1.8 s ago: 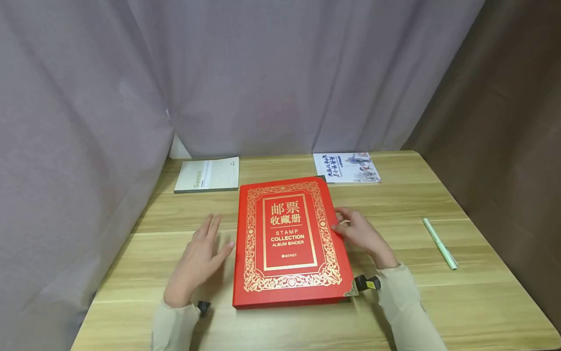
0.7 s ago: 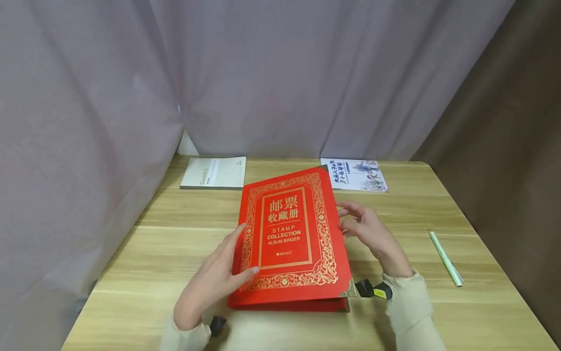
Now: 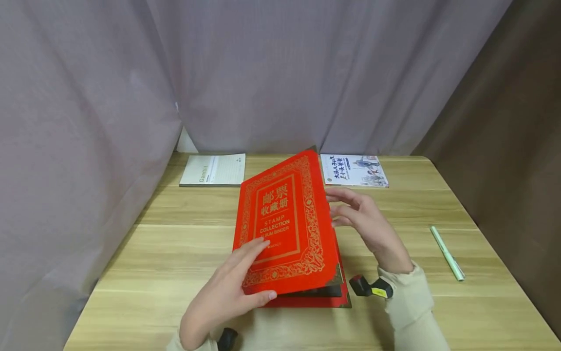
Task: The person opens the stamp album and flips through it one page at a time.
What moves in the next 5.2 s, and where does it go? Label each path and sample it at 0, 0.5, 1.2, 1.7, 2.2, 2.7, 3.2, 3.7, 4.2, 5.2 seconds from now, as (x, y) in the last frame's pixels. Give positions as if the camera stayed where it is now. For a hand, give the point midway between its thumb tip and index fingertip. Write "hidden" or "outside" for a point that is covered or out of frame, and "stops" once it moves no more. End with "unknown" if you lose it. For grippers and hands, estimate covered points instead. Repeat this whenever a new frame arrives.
red stamp album with black pages: (286, 235) (284, 235) (283, 241) (281, 244) (279, 248) (280, 249) (281, 249) (276, 248) (266, 247) (250, 243)
left hand: (282, 265) (282, 269) (300, 263) (298, 258) (284, 255) (272, 251) (258, 250) (243, 251) (217, 251) (155, 252)
right hand: (335, 199) (325, 197) (303, 196) (293, 202) (298, 197) (308, 197) (313, 199) (318, 205) (320, 208) (320, 213)

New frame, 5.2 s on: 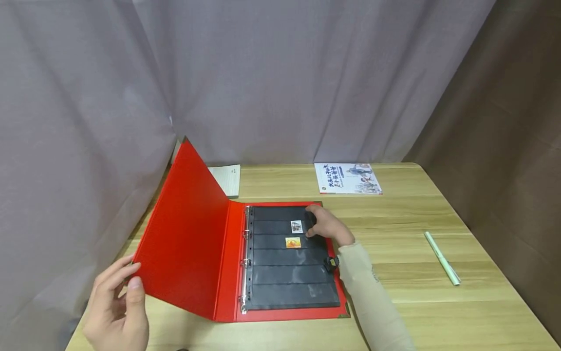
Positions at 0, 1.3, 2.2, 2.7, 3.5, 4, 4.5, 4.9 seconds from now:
red stamp album with black pages: (245, 253) (231, 256) stops
left hand: (148, 266) (124, 294) (148, 293) (158, 297) (174, 297) (188, 293) (194, 293) (198, 297)

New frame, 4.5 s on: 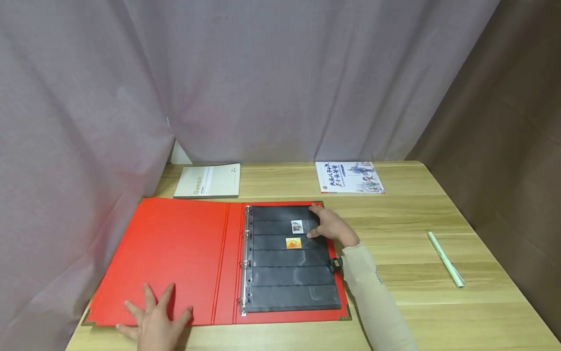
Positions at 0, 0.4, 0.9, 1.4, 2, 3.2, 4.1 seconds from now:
left hand: (193, 295) (197, 298) (206, 288) (206, 265) (220, 259) (225, 265) (225, 265)
right hand: (317, 221) (317, 220) (317, 220) (316, 221) (316, 221) (327, 213) (334, 222)

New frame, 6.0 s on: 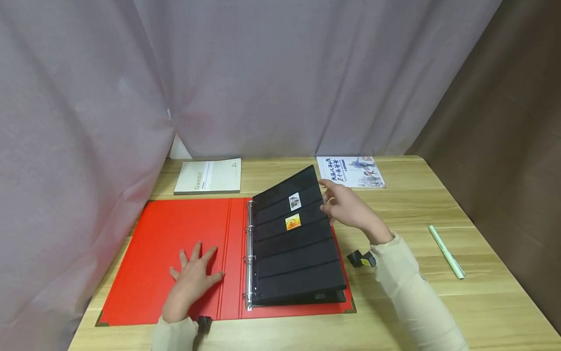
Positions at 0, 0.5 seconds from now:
right hand: (328, 193) (320, 185)

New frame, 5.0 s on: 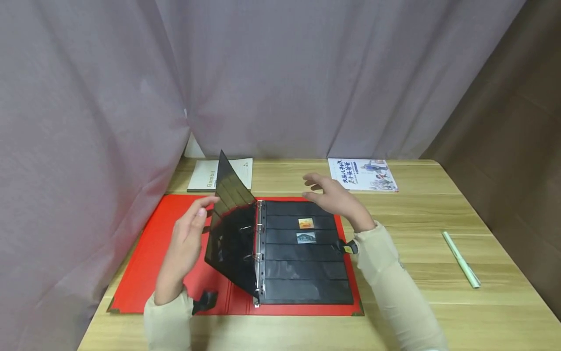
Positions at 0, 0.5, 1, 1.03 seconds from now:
left hand: (224, 204) (214, 215) (193, 219) (193, 219)
right hand: (312, 186) (320, 194) (325, 199) (325, 199)

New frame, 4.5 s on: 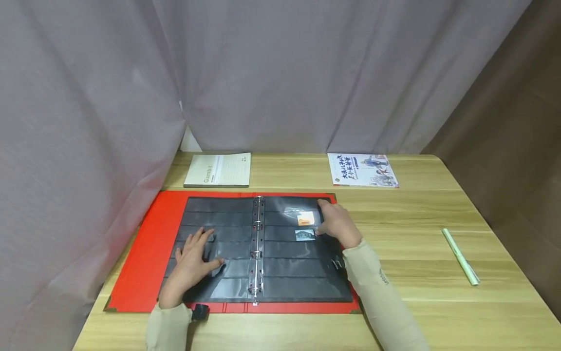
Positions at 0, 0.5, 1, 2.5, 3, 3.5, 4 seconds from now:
right hand: (327, 216) (327, 211) (338, 203) (348, 210) (345, 202) (342, 194) (334, 186)

